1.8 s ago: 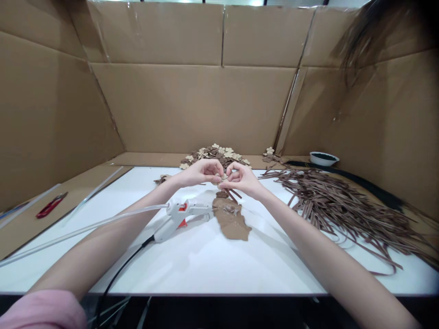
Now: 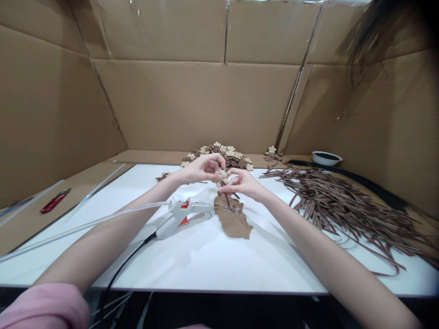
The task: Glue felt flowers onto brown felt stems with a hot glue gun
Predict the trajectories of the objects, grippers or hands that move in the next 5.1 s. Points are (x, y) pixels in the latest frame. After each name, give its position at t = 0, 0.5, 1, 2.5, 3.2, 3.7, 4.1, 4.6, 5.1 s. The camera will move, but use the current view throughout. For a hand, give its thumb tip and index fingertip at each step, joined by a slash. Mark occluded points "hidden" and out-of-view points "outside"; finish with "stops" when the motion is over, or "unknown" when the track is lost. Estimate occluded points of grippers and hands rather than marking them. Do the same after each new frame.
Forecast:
left hand: (223, 178)/(224, 170) (223, 179)/(224, 170) (223, 179)/(225, 169) (223, 178)/(223, 168) (222, 177)/(221, 167) (220, 174)/(218, 164) (219, 173)/(216, 164) (221, 176)/(216, 166) (224, 179)/(219, 170)
right hand: (222, 191)/(227, 180) (222, 193)/(226, 188) (222, 192)/(226, 192) (222, 192)/(226, 193) (222, 193)/(225, 194) (223, 193)/(225, 195) (223, 195)/(224, 195) (221, 190)/(221, 186) (221, 186)/(228, 189)

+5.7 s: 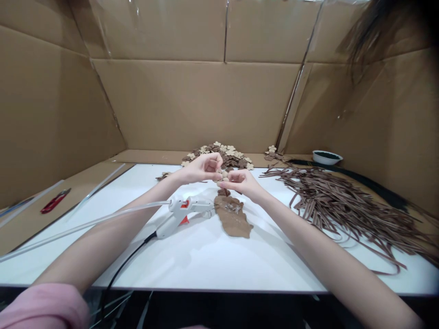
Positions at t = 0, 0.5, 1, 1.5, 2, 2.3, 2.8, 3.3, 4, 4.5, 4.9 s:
left hand: (224, 179)/(218, 170) (225, 180)/(219, 171) (223, 179)/(220, 167) (220, 180)/(220, 168) (219, 180)/(219, 169) (220, 180)/(219, 171) (220, 180)/(219, 172) (224, 177)/(222, 173) (223, 177)/(218, 176) stops

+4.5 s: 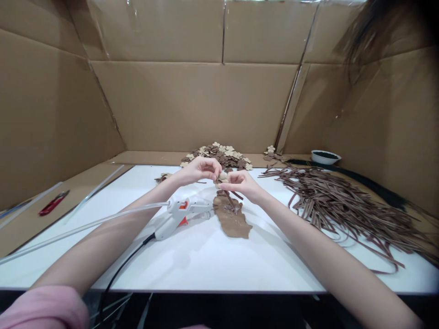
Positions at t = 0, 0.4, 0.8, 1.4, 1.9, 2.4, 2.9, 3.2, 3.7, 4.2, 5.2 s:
small tan felt piece: hidden hidden hidden hidden hidden hidden (211, 170) (212, 170) (210, 171) (211, 175) (211, 180)
left hand: (221, 178)/(216, 178) (220, 180)/(215, 180) (220, 180)/(214, 179) (219, 176)/(215, 175) (218, 172)/(214, 170) (218, 173)/(215, 170) (209, 168)/(207, 165) (210, 169)/(206, 167) (216, 165)/(215, 160) (222, 170)/(221, 173) (224, 174)/(221, 178)
right hand: (220, 188)/(233, 189) (221, 189)/(233, 190) (221, 187)/(234, 188) (222, 182)/(234, 185) (223, 180)/(235, 184) (223, 180)/(236, 183) (224, 179)/(238, 183) (224, 179)/(237, 183) (224, 181)/(237, 184) stops

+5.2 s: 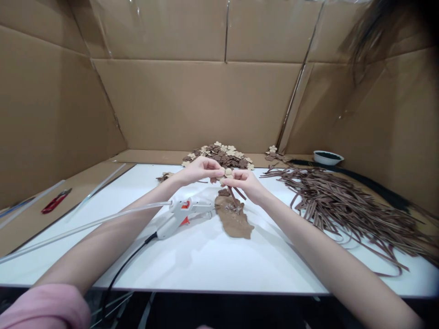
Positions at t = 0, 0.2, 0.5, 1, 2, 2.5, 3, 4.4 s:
beige felt flower with brown stems: (228, 175) (227, 177) (228, 176) (228, 171) (203, 176) (195, 178) (195, 178) hidden
left hand: (226, 173)/(223, 177) (224, 172)/(220, 177) (226, 179)/(223, 180) (217, 174)/(217, 173) (200, 176)/(200, 175) (207, 166)/(205, 165) (222, 172)/(220, 172) (223, 175)/(222, 169)
right hand: (224, 183)/(232, 186) (224, 184)/(235, 186) (224, 184)/(234, 186) (226, 178)/(236, 182) (198, 170)/(207, 171) (212, 157)/(206, 168) (217, 180)/(218, 183) (223, 177)/(226, 178)

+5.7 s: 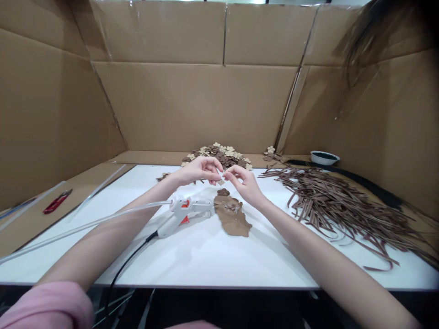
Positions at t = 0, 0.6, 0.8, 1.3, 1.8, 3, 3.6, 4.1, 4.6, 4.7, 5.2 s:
small tan felt piece: (221, 181) (223, 178) (223, 178) (221, 182) (219, 179) (218, 179) (218, 180) (218, 182) (218, 185) (218, 185) (213, 190)
left hand: (221, 179)/(222, 173) (222, 180)/(224, 171) (223, 180)/(224, 172) (221, 181)/(223, 173) (219, 180)/(220, 172) (218, 181)/(219, 173) (218, 181)/(219, 173) (219, 184)/(220, 176) (218, 185)/(220, 178) (219, 186)/(220, 179) (215, 192)/(217, 189)
right hand: (225, 173)/(225, 178) (224, 175)/(226, 180) (224, 174)/(227, 180) (228, 171)/(229, 178) (225, 181)/(230, 184) (229, 203)/(228, 198) (229, 201)/(229, 199) (229, 192)/(219, 194) (227, 190)/(222, 187) (227, 191)/(222, 186) (229, 192)/(226, 188)

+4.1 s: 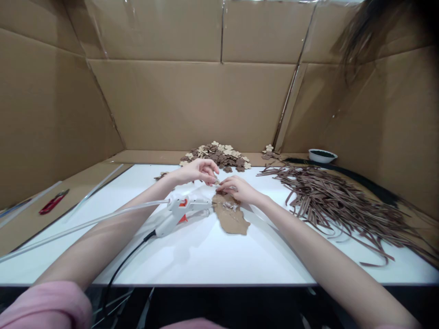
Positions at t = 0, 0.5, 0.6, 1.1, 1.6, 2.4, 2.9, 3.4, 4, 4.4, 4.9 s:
small tan felt piece: (216, 181) (216, 183) (216, 183) (212, 189) (205, 190) stops
brown felt strip: hidden hidden hidden hidden hidden (272, 169) (250, 179) (239, 178) (212, 176) (217, 175) (218, 179)
left hand: (217, 182)/(218, 175) (216, 184)/(218, 176) (217, 185)/(219, 178) (214, 191)/(215, 187) (207, 190)/(208, 188) (202, 180)/(202, 180) (200, 182)/(200, 181) (202, 182)/(206, 180) (201, 182)/(211, 173) (198, 177)/(207, 167) (196, 174)/(205, 163)
right hand: (227, 191)/(217, 192) (225, 189)/(221, 186) (225, 189)/(221, 185) (227, 191)/(225, 186) (260, 172)/(258, 166) (275, 168)/(277, 170) (247, 168)/(246, 172) (233, 171)/(233, 171) (211, 181)/(213, 174) (224, 182)/(225, 181) (224, 179)/(222, 177)

